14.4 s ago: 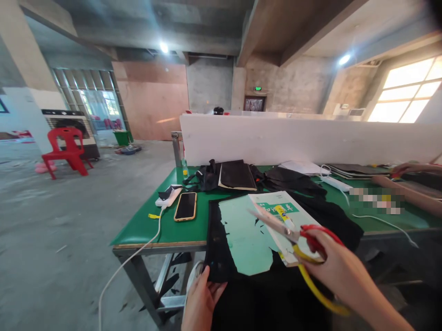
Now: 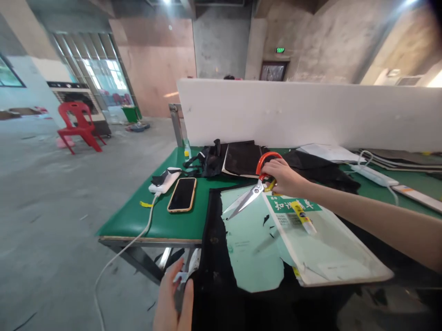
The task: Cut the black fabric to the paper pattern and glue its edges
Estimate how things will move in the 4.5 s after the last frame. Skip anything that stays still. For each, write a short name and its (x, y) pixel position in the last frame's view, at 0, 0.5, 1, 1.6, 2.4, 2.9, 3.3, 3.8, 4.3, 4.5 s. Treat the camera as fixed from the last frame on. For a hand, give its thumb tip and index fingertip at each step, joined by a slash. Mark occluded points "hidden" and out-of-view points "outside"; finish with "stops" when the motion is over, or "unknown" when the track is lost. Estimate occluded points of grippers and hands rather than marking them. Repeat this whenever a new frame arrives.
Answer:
scissors with red and yellow handles: (258, 188) (290, 200) (281, 205) (254, 196) (234, 200) (229, 201) stops
left hand: (191, 273)/(183, 258) (221, 226)/(223, 223) (226, 232)/(228, 231) (229, 228)/(230, 232) (230, 223)/(230, 227) (230, 220)/(230, 225) stops
right hand: (274, 184)/(264, 179) (312, 211)/(298, 197) (301, 212)/(286, 200) (269, 191)/(257, 188) (242, 193)/(233, 193) (236, 193)/(229, 194) stops

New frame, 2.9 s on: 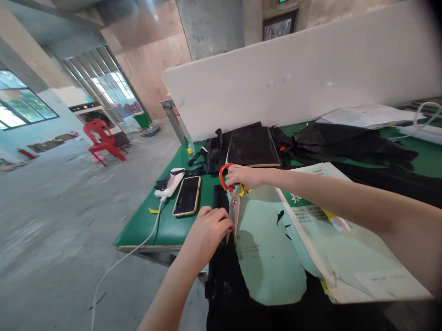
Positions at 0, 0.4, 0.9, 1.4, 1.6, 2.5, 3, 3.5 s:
scissors with red and yellow handles: (233, 200) (233, 200) (234, 201) (235, 202) (236, 201) (237, 201) (233, 206) (233, 211)
left hand: (232, 225)/(233, 231) (229, 225)/(231, 231) (229, 224)/(231, 230) (228, 225)/(230, 230) (229, 226)/(230, 232) (223, 230)/(227, 234) stops
right hand: (240, 189)/(232, 192) (240, 188)/(231, 192) (240, 188)/(233, 193) (238, 188)/(235, 193) (238, 188)/(233, 193) (242, 192)/(233, 192) (240, 194)/(230, 196) (240, 198)/(231, 201)

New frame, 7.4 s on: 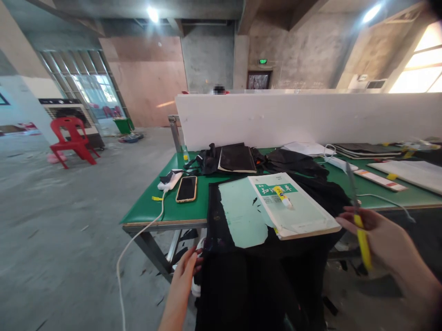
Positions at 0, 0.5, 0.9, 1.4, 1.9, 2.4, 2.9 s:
scissors with red and yellow handles: (358, 213) (260, 184) (239, 182) (239, 182) (236, 185) (232, 187) (229, 190)
left hand: (196, 250)/(196, 246) (212, 236)/(206, 231) (204, 230)/(199, 225) (222, 217)/(226, 213) (222, 216)/(228, 214) (222, 213)/(225, 216) (224, 210)/(225, 213)
right hand: (339, 221)/(347, 214) (269, 192)/(265, 181) (247, 175)/(241, 176) (245, 175)/(240, 176) (245, 176)/(237, 177) (239, 177)/(232, 180) (233, 181)/(227, 183)

